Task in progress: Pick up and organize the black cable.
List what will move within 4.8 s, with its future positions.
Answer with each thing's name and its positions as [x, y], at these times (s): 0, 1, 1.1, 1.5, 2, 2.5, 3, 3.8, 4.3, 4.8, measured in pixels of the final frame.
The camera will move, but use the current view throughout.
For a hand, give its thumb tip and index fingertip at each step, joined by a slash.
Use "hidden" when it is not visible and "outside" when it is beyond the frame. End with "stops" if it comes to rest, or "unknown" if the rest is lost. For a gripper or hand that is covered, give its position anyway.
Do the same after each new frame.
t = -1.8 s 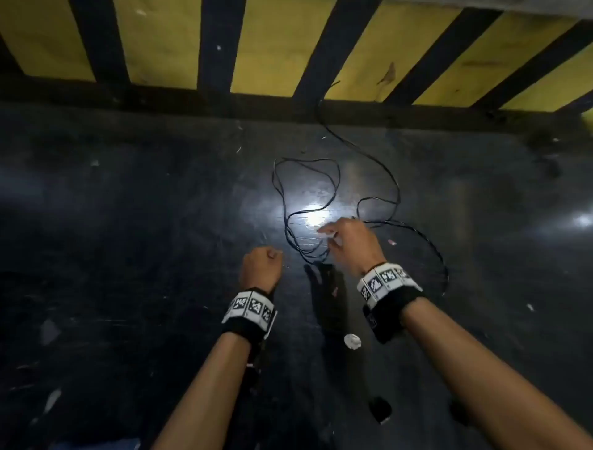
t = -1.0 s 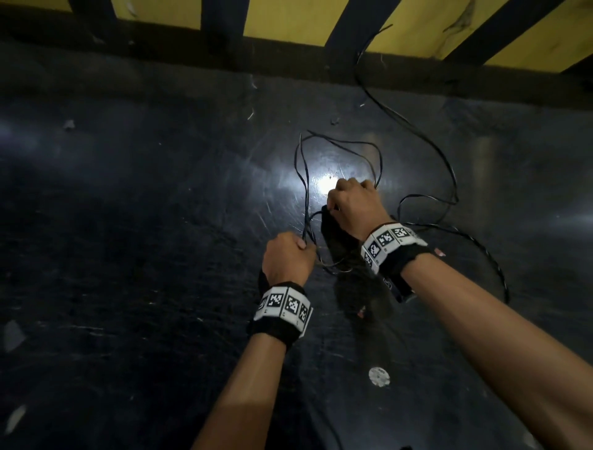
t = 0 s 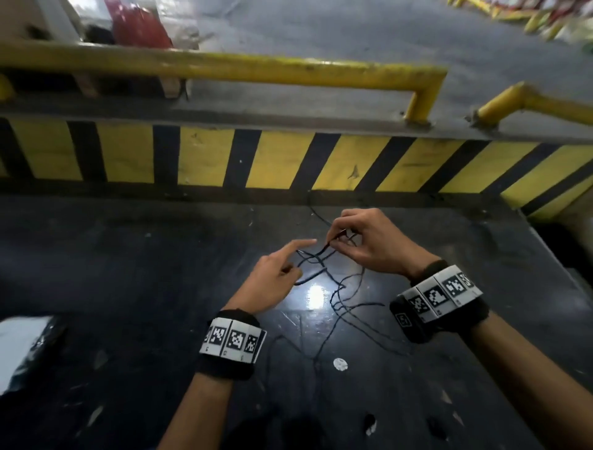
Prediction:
black cable: [335, 278] [352, 329] [351, 332] [359, 331] [363, 325] [360, 328] [374, 336] [383, 331] [440, 323] [398, 300]
left hand: [294, 269]/[318, 241] [340, 251]/[333, 242] [334, 243]/[336, 236] [332, 253]/[352, 275] [345, 263]/[355, 288] [317, 162]/[347, 142] [291, 94]/[315, 85] [320, 131]/[340, 133] [452, 257]/[483, 262] [399, 179]/[432, 169]
right hand: [332, 244]/[329, 246] [370, 214]/[365, 207] [374, 214]/[370, 206] [394, 203]/[392, 193] [421, 172]/[420, 167] [354, 247]/[347, 248] [401, 282]/[402, 289] [469, 286]/[454, 278] [498, 162]/[490, 158] [394, 316]/[375, 345]

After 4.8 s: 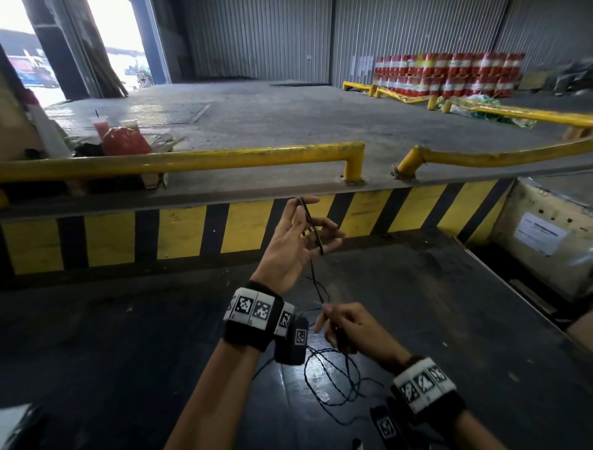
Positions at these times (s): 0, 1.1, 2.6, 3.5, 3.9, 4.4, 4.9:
black cable: [320, 288] [318, 249] [288, 268] [284, 254] [302, 271] [306, 247] [307, 241]
left hand: [300, 211]/[319, 203] [297, 203]/[320, 189] [273, 211]/[288, 207] [267, 223]/[285, 208] [300, 248]/[310, 238] [294, 228]/[317, 211] [303, 225]/[316, 217]
right hand: [324, 303]/[316, 330] [325, 258]/[321, 280] [317, 296]/[323, 314] [317, 305]/[321, 335] [324, 252]/[326, 255] [318, 248]/[316, 270] [320, 267]/[324, 275]

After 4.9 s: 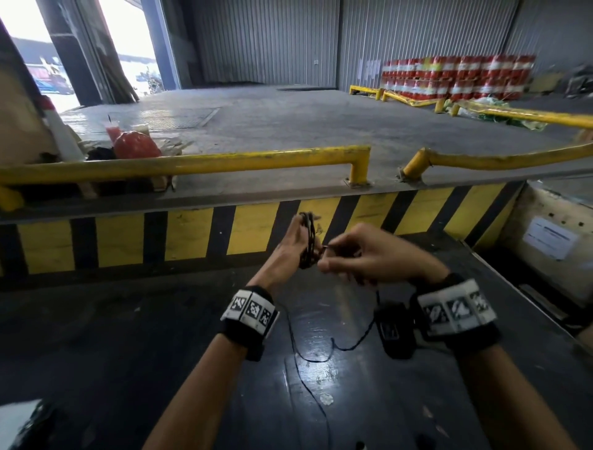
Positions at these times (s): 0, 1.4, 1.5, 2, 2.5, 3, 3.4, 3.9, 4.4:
black cable: [309, 241] [337, 270] [333, 270] [292, 229] [329, 286] [318, 260] [270, 253] [312, 300] [279, 276]
left hand: [305, 226]/[318, 217] [325, 246]/[351, 241] [321, 246]/[350, 240] [275, 208]/[303, 198] [328, 259]/[342, 252] [301, 242]/[332, 230] [265, 236]/[279, 228] [303, 278]/[334, 274] [260, 260]/[281, 246]
right hand: [321, 266]/[325, 274] [322, 179]/[331, 199] [323, 177]/[333, 195] [316, 303]/[329, 335] [330, 251]/[333, 252] [320, 268]/[312, 279] [309, 321]/[323, 347] [328, 239]/[339, 258] [294, 316]/[292, 331]

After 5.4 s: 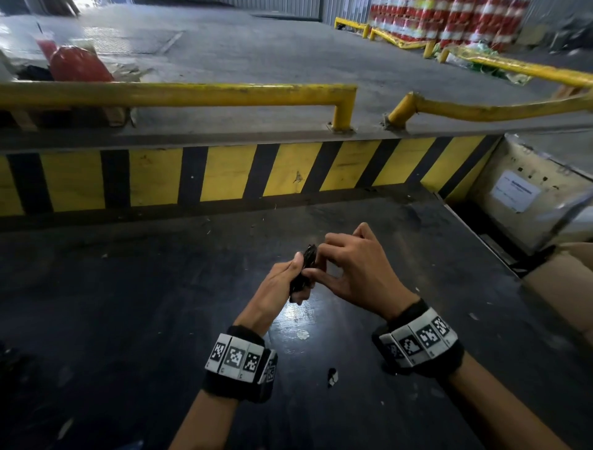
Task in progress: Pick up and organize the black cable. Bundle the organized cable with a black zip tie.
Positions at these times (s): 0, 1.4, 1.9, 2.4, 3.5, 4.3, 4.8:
black cable: [304, 273] [353, 322] [356, 354] [339, 379] [333, 360] [332, 381] [337, 389]
black tie strip: [390, 367] [390, 367] [390, 367] [390, 367] [365, 336] [335, 325] [331, 345]
left hand: [301, 251]/[315, 280] [342, 304]/[344, 314] [347, 334]/[342, 348] [331, 363]/[328, 377] [321, 345]/[318, 363] [323, 355]/[313, 378] [329, 362]/[321, 385]
right hand: [304, 270]/[323, 269] [350, 299]/[352, 301] [406, 335]/[401, 332] [405, 377]/[402, 359] [365, 333]/[354, 322] [335, 323]/[332, 314] [334, 340]/[330, 330]

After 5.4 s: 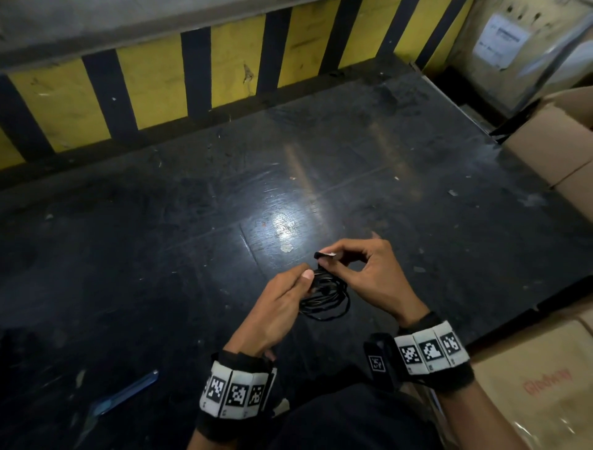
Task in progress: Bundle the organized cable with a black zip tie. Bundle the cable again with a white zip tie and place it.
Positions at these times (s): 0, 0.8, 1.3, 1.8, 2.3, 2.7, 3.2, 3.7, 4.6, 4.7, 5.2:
black cable: [324, 295] [317, 291] [317, 287] [329, 293] [329, 275] [292, 235] [306, 230] [303, 268] [263, 284] [262, 284] [268, 289]
black tie strip: [324, 255] [316, 253] [313, 251] [326, 259] [326, 237] [260, 209] [272, 251] [302, 296] [263, 309] [263, 309] [268, 315]
left hand: [314, 268]/[308, 291] [301, 263]/[296, 283] [299, 256]/[290, 276] [311, 258]/[303, 277] [308, 245]/[303, 268] [255, 225]/[269, 233] [247, 226]/[272, 210] [290, 252]/[293, 242] [251, 278]/[251, 273] [251, 278]/[250, 274] [256, 282]/[256, 278]
right hand: [322, 261]/[322, 259] [317, 255]/[321, 271] [318, 297]/[312, 256] [320, 264]/[327, 262] [320, 238]/[323, 248] [307, 264]/[305, 253] [328, 219]/[322, 209] [305, 235]/[303, 238] [319, 274]/[321, 275] [321, 276]/[322, 276] [325, 269]/[317, 265]

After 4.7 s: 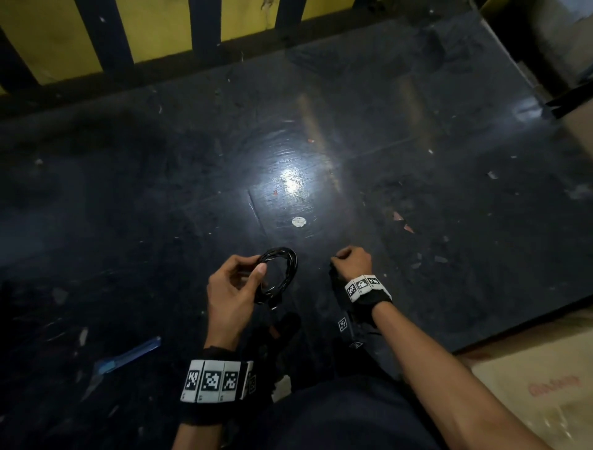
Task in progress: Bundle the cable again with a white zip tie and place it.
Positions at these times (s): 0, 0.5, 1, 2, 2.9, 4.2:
black cable: [275, 274] [282, 281] [288, 289] [291, 291] [296, 295] [320, 304]
black tie strip: [274, 302] [280, 311] [286, 319] [284, 319] [298, 329] [329, 344]
black and white tie strip: [335, 261] [337, 254] [341, 263] [325, 260] [308, 269] [326, 274]
left hand: [263, 266]/[262, 261] [268, 272]/[268, 267] [272, 279]/[273, 275] [280, 282]/[280, 278] [281, 280]/[283, 277] [301, 290]/[301, 286]
right hand: [335, 259]/[336, 258] [342, 254]/[334, 249] [341, 262]/[337, 255] [330, 248]/[334, 254] [303, 277]/[300, 259] [319, 283]/[314, 268]

